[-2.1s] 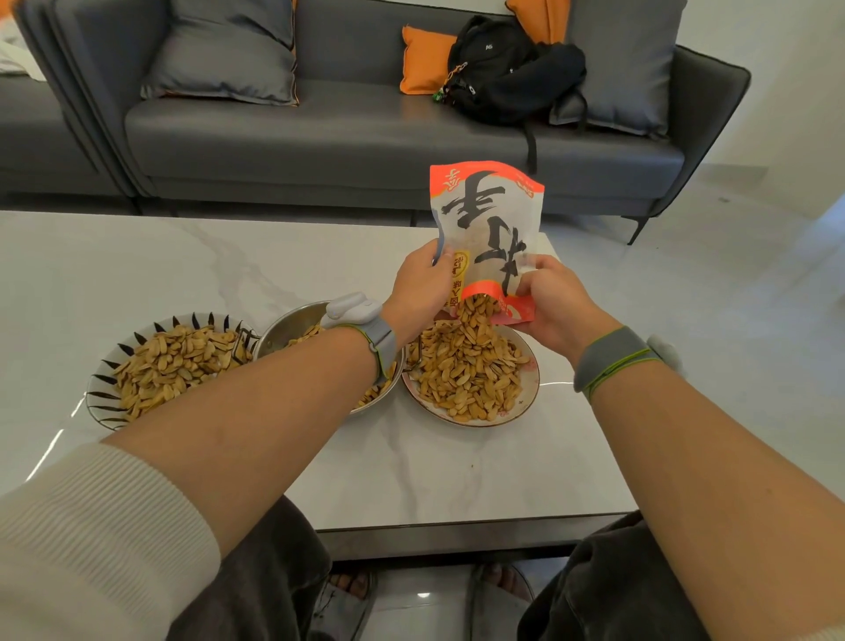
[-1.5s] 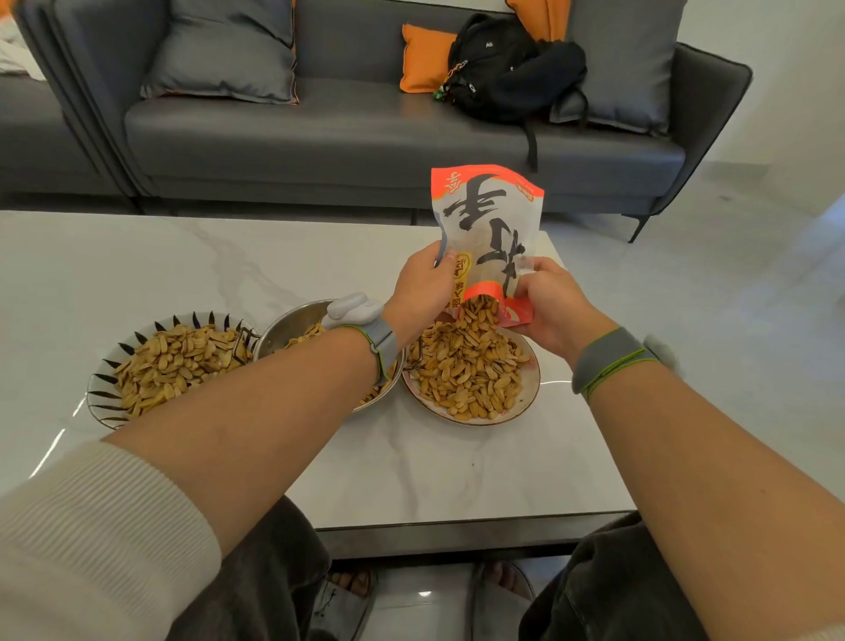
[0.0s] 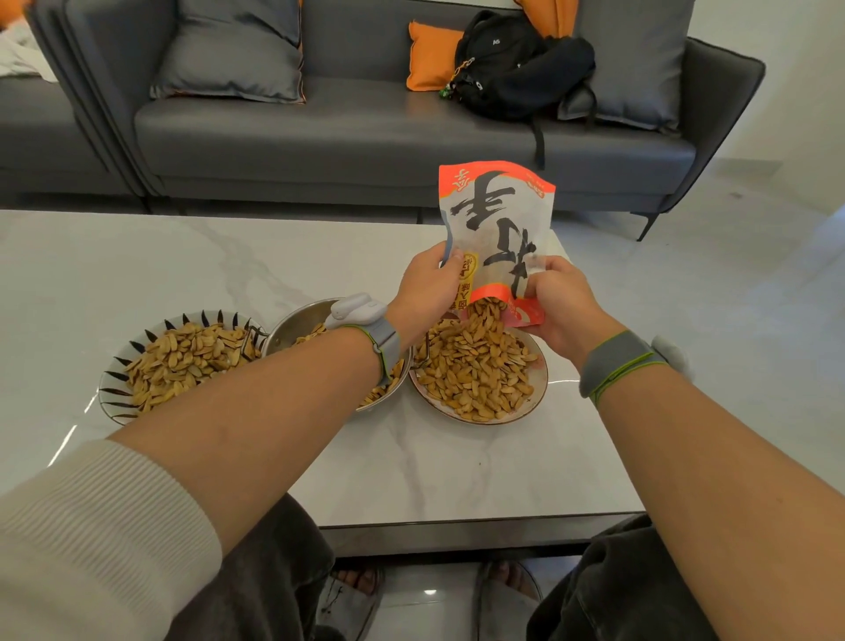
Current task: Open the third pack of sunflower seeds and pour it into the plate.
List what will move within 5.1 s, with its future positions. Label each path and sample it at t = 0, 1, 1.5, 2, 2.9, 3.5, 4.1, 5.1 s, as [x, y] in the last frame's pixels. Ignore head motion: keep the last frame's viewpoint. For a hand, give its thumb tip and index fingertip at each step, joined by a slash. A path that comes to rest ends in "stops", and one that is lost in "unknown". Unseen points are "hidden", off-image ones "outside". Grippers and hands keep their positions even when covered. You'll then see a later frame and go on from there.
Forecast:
left hand: [455, 243]/[473, 250] [451, 240]/[466, 242] [452, 238]/[468, 241] [453, 247]/[470, 250] [453, 249]/[469, 253] [453, 241]/[469, 244] [451, 247]/[465, 248] [453, 260]/[465, 258]

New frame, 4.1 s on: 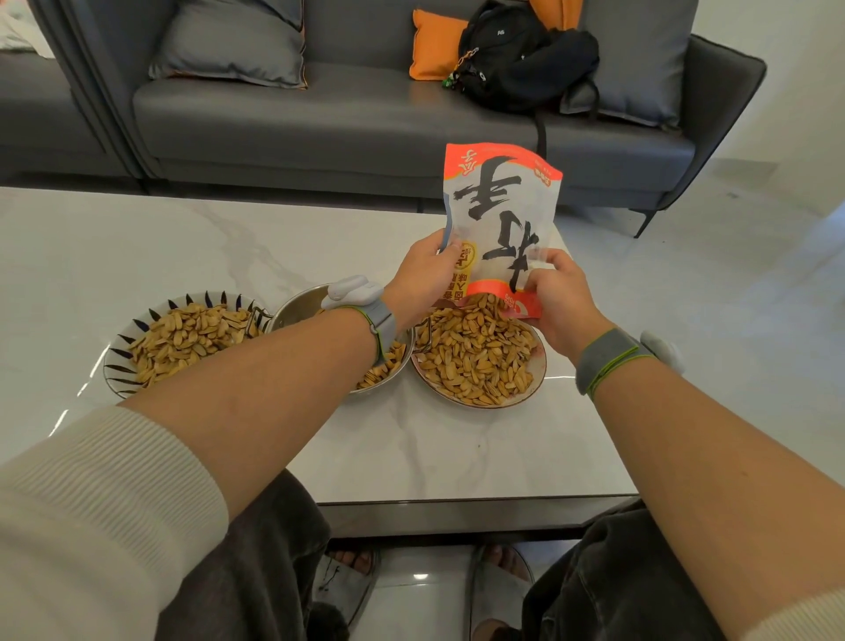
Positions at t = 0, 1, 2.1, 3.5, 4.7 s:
orange and white sunflower seed bag: [499, 227] [499, 234] [501, 226] [510, 211] [499, 232]
right hand: [533, 293]/[524, 256] [529, 297]/[523, 262] [531, 291]/[524, 255] [544, 275]/[538, 251] [548, 252]/[540, 258]

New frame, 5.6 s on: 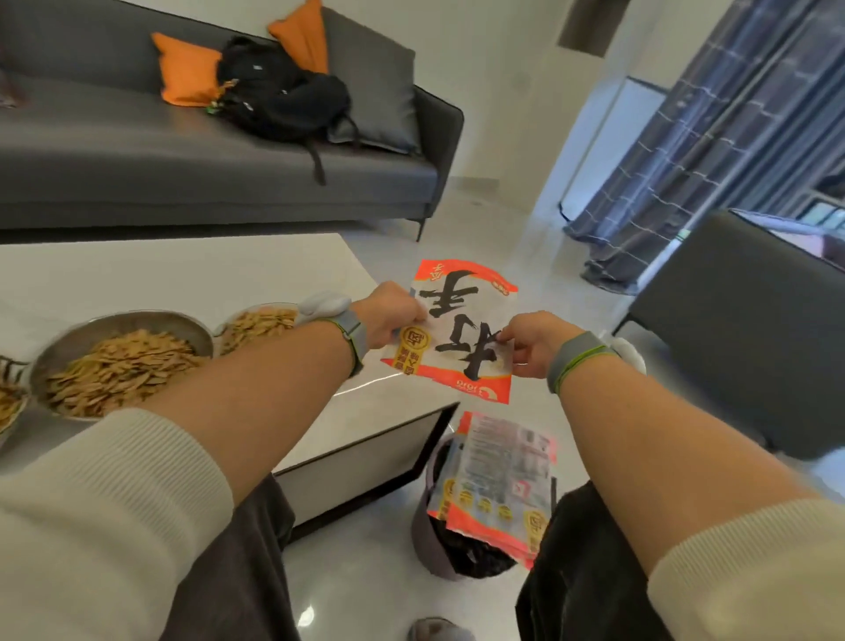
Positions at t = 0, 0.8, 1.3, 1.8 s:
orange and white sunflower seed bag: [457, 329] [509, 473] [499, 482] [491, 490]
left hand: [425, 321]/[422, 316] [481, 439]/[480, 442] [477, 432]/[478, 424] [479, 447]/[497, 422]

